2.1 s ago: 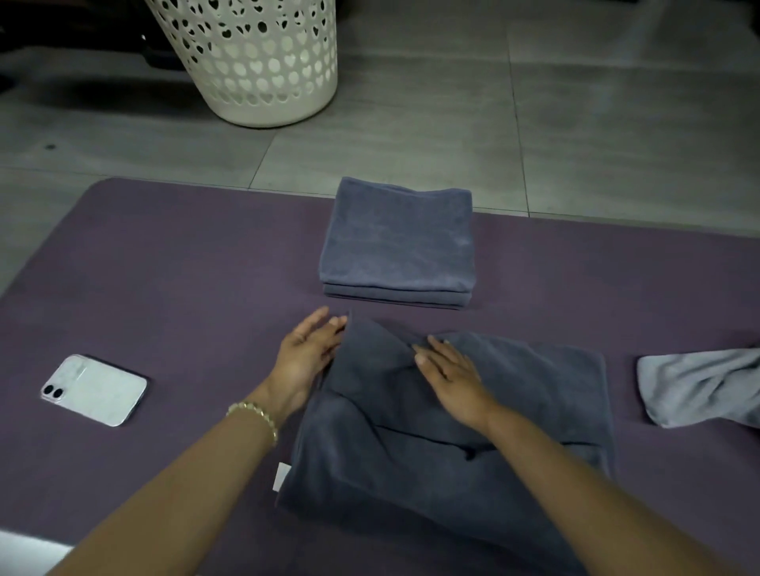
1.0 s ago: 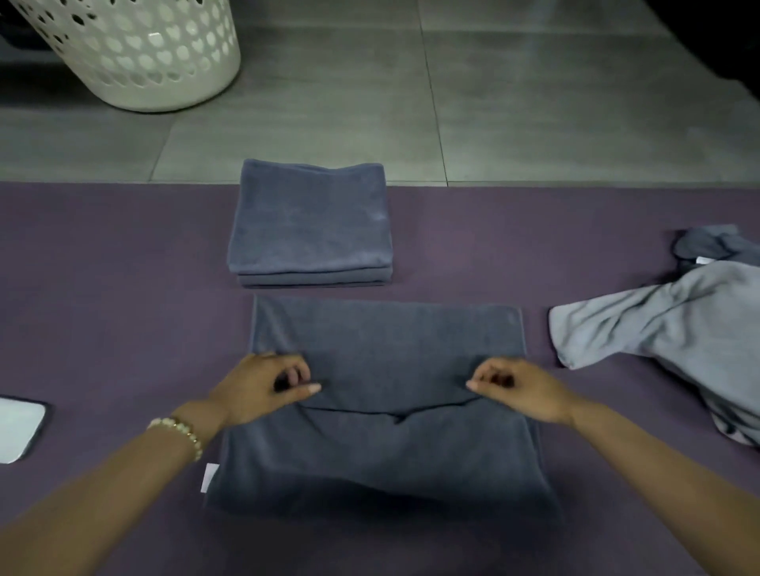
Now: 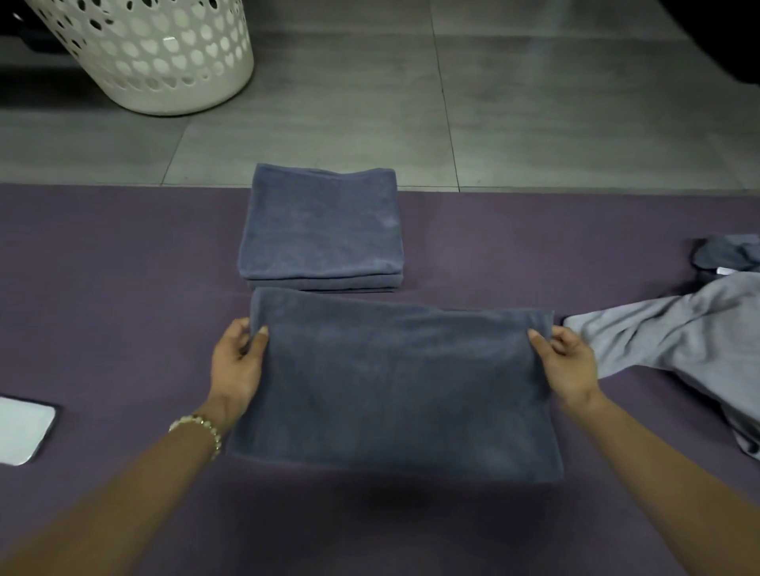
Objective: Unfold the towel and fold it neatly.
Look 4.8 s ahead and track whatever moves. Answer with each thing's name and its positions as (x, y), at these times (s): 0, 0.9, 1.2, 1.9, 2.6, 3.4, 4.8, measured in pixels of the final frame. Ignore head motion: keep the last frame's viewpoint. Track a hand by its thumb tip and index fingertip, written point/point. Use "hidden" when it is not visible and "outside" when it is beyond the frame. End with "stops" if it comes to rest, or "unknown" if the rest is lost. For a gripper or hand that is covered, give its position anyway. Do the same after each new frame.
dark blue-gray towel: (400, 387) (397, 388) (398, 388) (397, 387) (396, 390) (449, 394) (478, 397)
left hand: (264, 329)/(271, 329) (284, 309)/(277, 304) (279, 302)/(272, 308) (264, 396)/(269, 408) (263, 362)/(247, 394) (414, 351)/(421, 320) (448, 347)/(448, 345)
right hand: (532, 330)/(534, 335) (516, 323)/(522, 349) (520, 323)/(524, 345) (527, 412)/(540, 441) (439, 413)/(444, 373) (506, 355)/(473, 371) (511, 371)/(510, 384)

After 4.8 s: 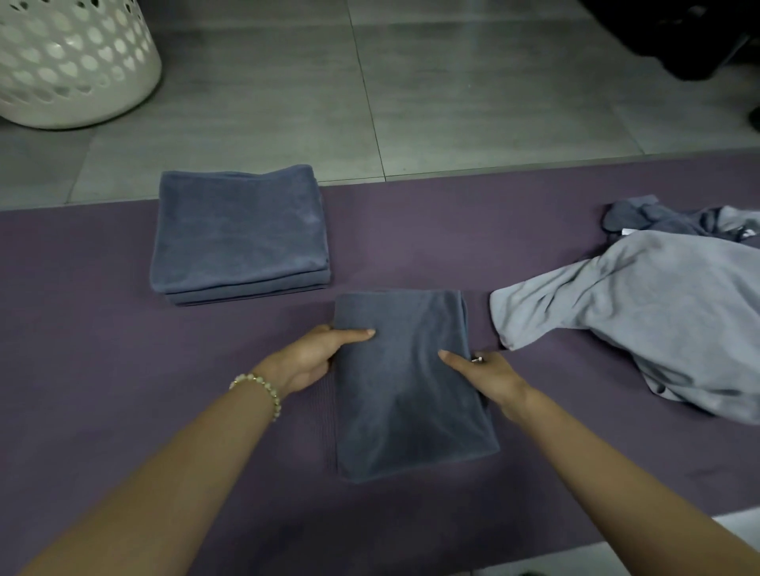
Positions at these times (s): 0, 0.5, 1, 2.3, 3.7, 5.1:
dark blue-gray towel: (407, 380) (367, 393) (354, 399) (227, 213) (252, 219) (252, 219)
light gray towel with logo: (671, 306) (671, 306) (671, 306) (671, 306) (726, 303) hidden
left hand: (374, 335)/(378, 333) (267, 427)/(307, 405) (297, 379)/(285, 388) (146, 241)/(150, 250) (524, 328)/(494, 296) unknown
right hand: (439, 350)/(443, 362) (377, 299)/(385, 291) (423, 380)/(433, 388) (296, 211)/(319, 213) (712, 334)/outside unknown

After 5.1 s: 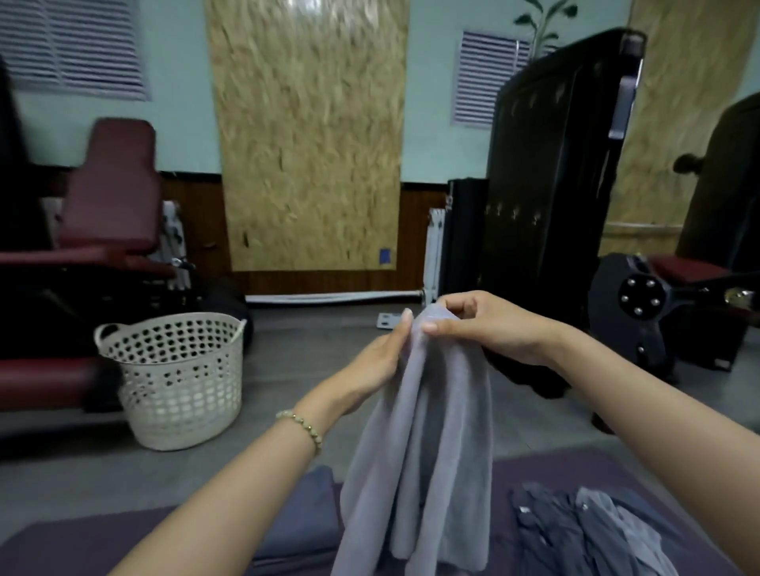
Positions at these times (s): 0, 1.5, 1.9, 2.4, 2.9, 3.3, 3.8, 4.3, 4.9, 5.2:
light gray towel with logo: (425, 445) outside (323, 453) outside outside outside outside outside outside outside
left hand: (411, 307)/(442, 328) (159, 397)/(183, 420) (150, 342)/(173, 356) outside (370, 570)/outside (425, 560)/(418, 545) (444, 548)/(439, 566) (481, 485)/(468, 467) outside outside
right hand: (418, 329)/(425, 333) (471, 469)/(471, 500) (427, 364)/(425, 379) (406, 563)/outside outside outside outside (553, 531)/(552, 538) outside outside

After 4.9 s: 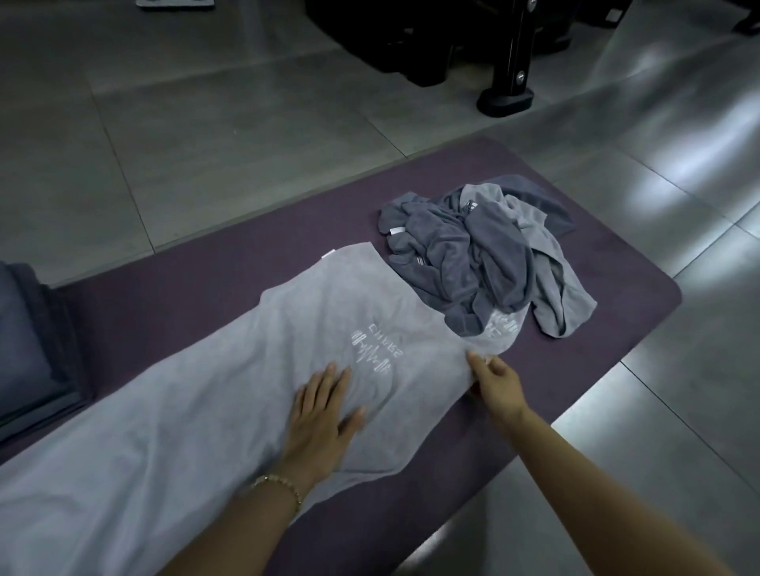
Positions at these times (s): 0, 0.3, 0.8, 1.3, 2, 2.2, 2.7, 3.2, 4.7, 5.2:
light gray towel with logo: (243, 422) (256, 439) (240, 472) (187, 511) (130, 514) (40, 554) outside outside outside outside
left hand: (358, 412)/(341, 363) (367, 413)/(357, 377) (160, 470)/(175, 402) outside outside outside outside outside outside outside
right hand: (466, 355)/(481, 376) (523, 388)/(523, 406) (350, 377)/(361, 347) (93, 481)/(118, 436) outside outside outside outside outside outside

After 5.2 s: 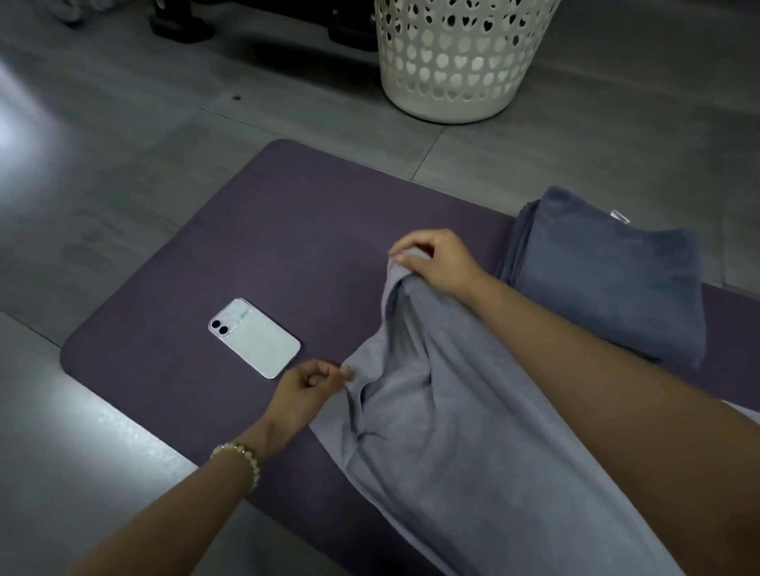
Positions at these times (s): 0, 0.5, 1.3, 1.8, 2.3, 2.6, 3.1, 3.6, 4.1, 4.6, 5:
light gray towel with logo: (487, 451) (508, 477) outside outside outside outside hidden hidden hidden hidden hidden
left hand: (348, 369)/(342, 383) (345, 419)/(321, 432) outside outside outside outside unknown
right hand: (400, 259)/(394, 257) (442, 364)/(439, 338) outside outside outside unknown

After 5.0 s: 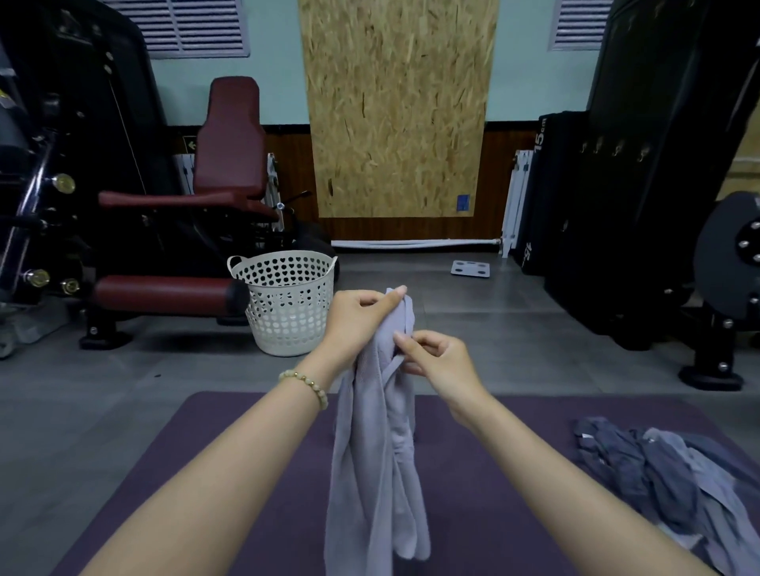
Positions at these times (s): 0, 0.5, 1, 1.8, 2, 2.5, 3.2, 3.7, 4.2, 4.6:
light gray towel with logo: (376, 439) (431, 432) (434, 420) (396, 524) (397, 527) (404, 513) (403, 513) (398, 511) (397, 511) (404, 500)
left hand: (407, 288)/(388, 323) (408, 306)/(406, 324) (367, 335)/(370, 349) (373, 487)/(368, 482) (374, 488)/(368, 487) (396, 478)/(388, 498) (400, 481)/(394, 498) (394, 474)/(401, 493) (401, 474)/(405, 481) (401, 456)/(405, 464)
right hand: (395, 337)/(393, 348) (452, 343)/(444, 363) (484, 394)/(506, 408) (408, 505)/(426, 506) (431, 526)/(450, 521) (412, 475)/(411, 482) (428, 470)/(424, 478) (404, 475)/(402, 476) (406, 471)/(405, 473) (417, 458)/(418, 466)

